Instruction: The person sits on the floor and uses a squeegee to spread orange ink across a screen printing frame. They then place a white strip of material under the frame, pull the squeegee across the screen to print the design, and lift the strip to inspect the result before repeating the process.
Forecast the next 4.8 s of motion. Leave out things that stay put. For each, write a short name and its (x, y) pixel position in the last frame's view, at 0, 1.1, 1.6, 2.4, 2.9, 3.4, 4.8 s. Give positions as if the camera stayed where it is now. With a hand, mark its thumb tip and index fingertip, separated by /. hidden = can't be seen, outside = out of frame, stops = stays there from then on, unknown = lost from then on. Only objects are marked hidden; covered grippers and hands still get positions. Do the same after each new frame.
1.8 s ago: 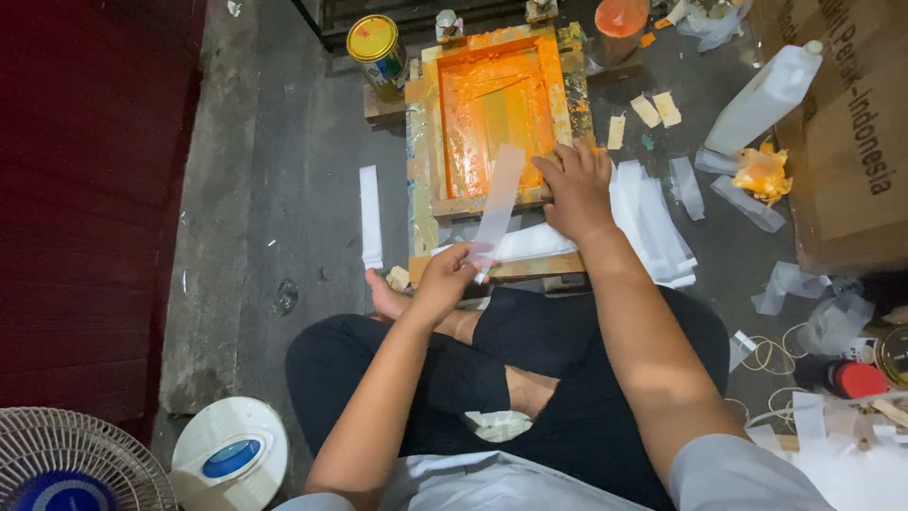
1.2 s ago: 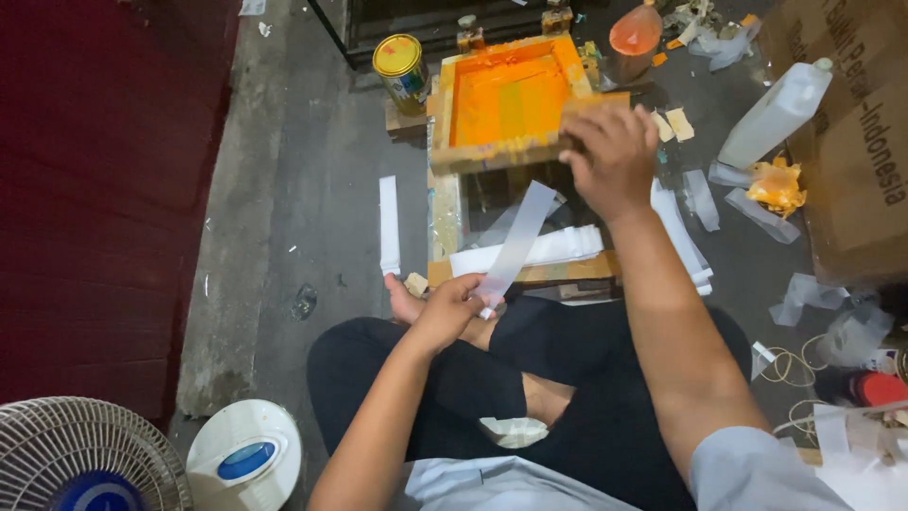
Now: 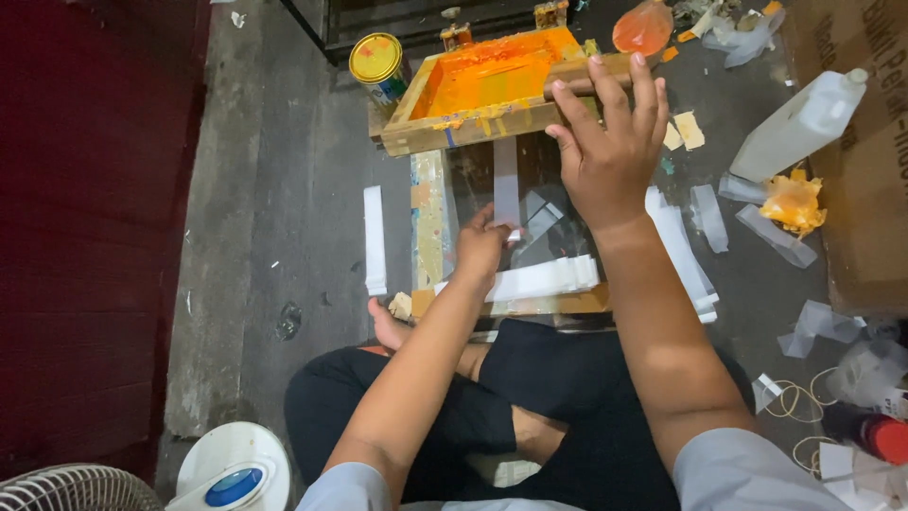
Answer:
wooden screen printing frame with orange ink: (490, 88) (502, 145) stops
wooden squeegee: (589, 77) (571, 205) (573, 194) (501, 133) (501, 172) (505, 205) (505, 197)
left hand: (509, 226)/(491, 206) (437, 262)/(418, 222) (429, 249)/(414, 221) (417, 230)/(404, 210) (414, 233)/(402, 214) (410, 235)/(399, 218) (428, 235)/(404, 213)
right hand: (552, 114)/(554, 87) (557, 242)/(545, 190) (570, 215)/(551, 181) (499, 148)/(487, 138) (500, 191)/(487, 177) (501, 210)/(485, 212) (504, 220)/(487, 191)

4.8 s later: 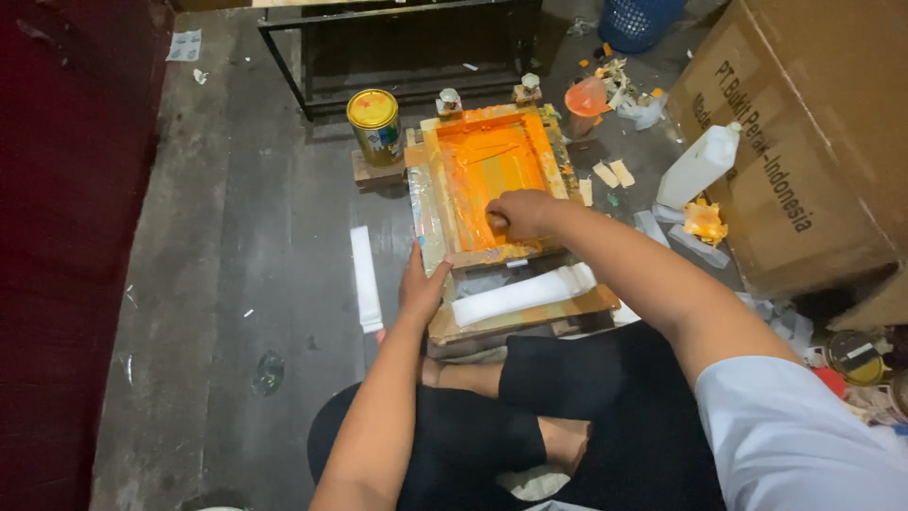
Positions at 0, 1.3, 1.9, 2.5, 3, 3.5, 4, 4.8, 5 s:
wooden squeegee: (511, 220) (492, 174) (509, 223) (505, 180) (491, 177) (504, 207) (519, 238) (500, 179) (499, 183)
right hand: (513, 239)/(492, 217) (484, 194)/(471, 161) (506, 238)/(500, 230) (498, 175)/(485, 192) (482, 179)/(477, 179) (497, 215)/(496, 214) (511, 245)/(511, 247) (482, 181)/(482, 175) (489, 189)/(480, 172)

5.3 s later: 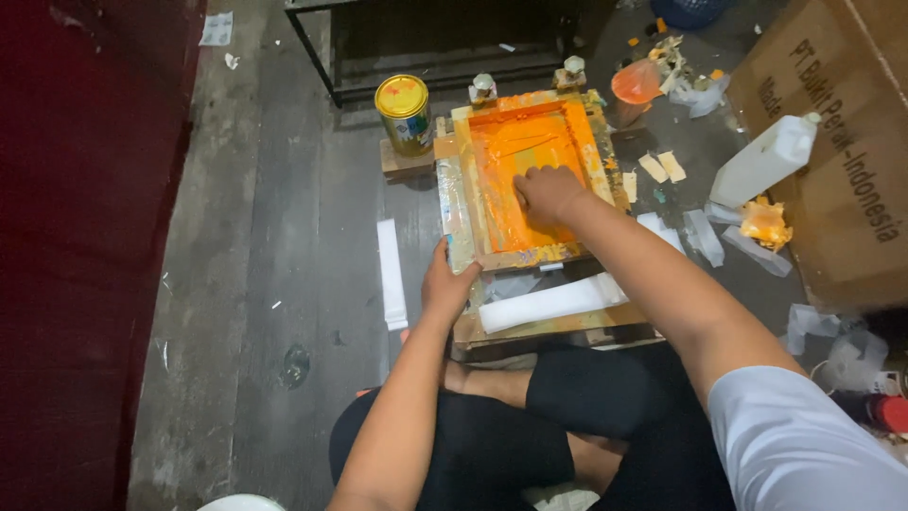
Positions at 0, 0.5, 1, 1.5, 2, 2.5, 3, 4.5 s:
wooden squeegee: (539, 197) (553, 232) (545, 191) (528, 171) (534, 195) (548, 244) (531, 159) (545, 241)
right hand: (529, 209)/(523, 195) (549, 240)/(545, 241) (539, 182)/(533, 186) (522, 183)/(516, 175) (527, 204)/(518, 202) (545, 258)/(524, 237) (528, 169)/(510, 158) (545, 253)/(530, 246)

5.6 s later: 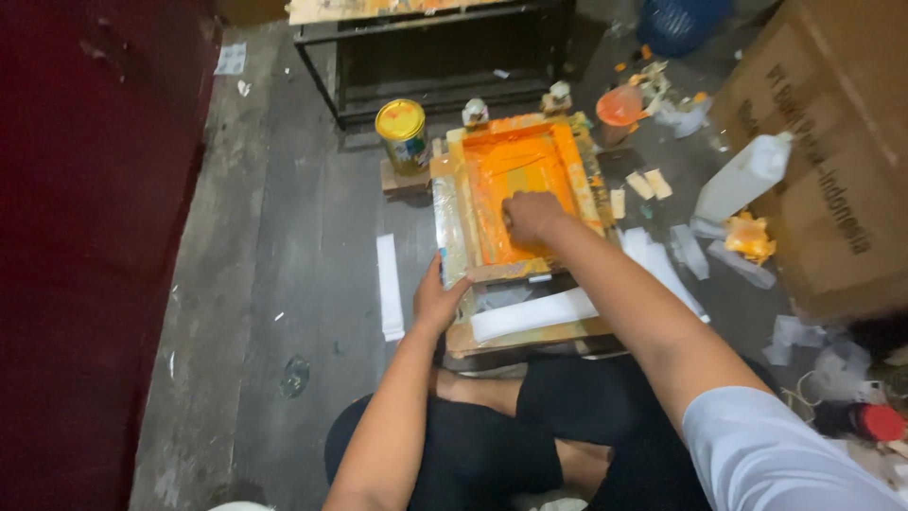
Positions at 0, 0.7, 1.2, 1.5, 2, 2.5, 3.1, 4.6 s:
wooden screen printing frame with orange ink: (521, 197) (521, 197) (521, 195) (526, 184) (535, 156) (539, 152) (539, 161) (546, 190)
wooden squeegee: (522, 219) (619, 229) (613, 234) (633, 220) (668, 172) (677, 163) (671, 179) (651, 233)
left hand: (474, 275)/(439, 254) (484, 292)/(462, 266) (477, 285)/(466, 273) (475, 271)/(460, 263) (509, 273)/(504, 260) (535, 283)/(540, 263) (509, 289)/(524, 262) (495, 286)/(480, 279)
right hand: (511, 229)/(510, 223) (609, 239)/(581, 213) (581, 267)/(565, 232) (593, 258)/(581, 213) (600, 198)/(621, 161) (601, 191)/(631, 151) (601, 208)/(621, 163) (506, 289)/(507, 272)

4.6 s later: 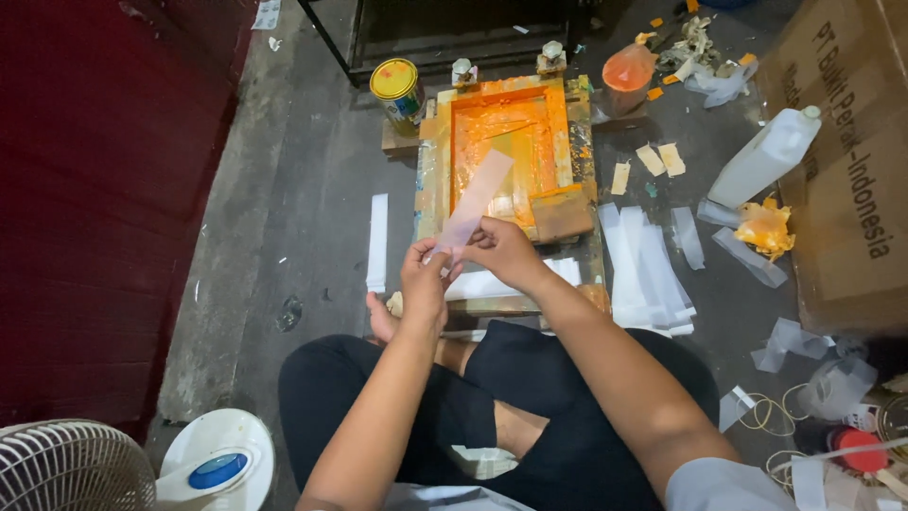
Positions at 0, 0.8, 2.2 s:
translucent white strip: (474, 203) (492, 222) (517, 225)
left hand: (448, 253)/(436, 244) (467, 271)/(457, 264) (474, 278)/(472, 263)
right hand: (451, 257)/(458, 240) (504, 201)/(507, 201) (542, 175)/(526, 164)

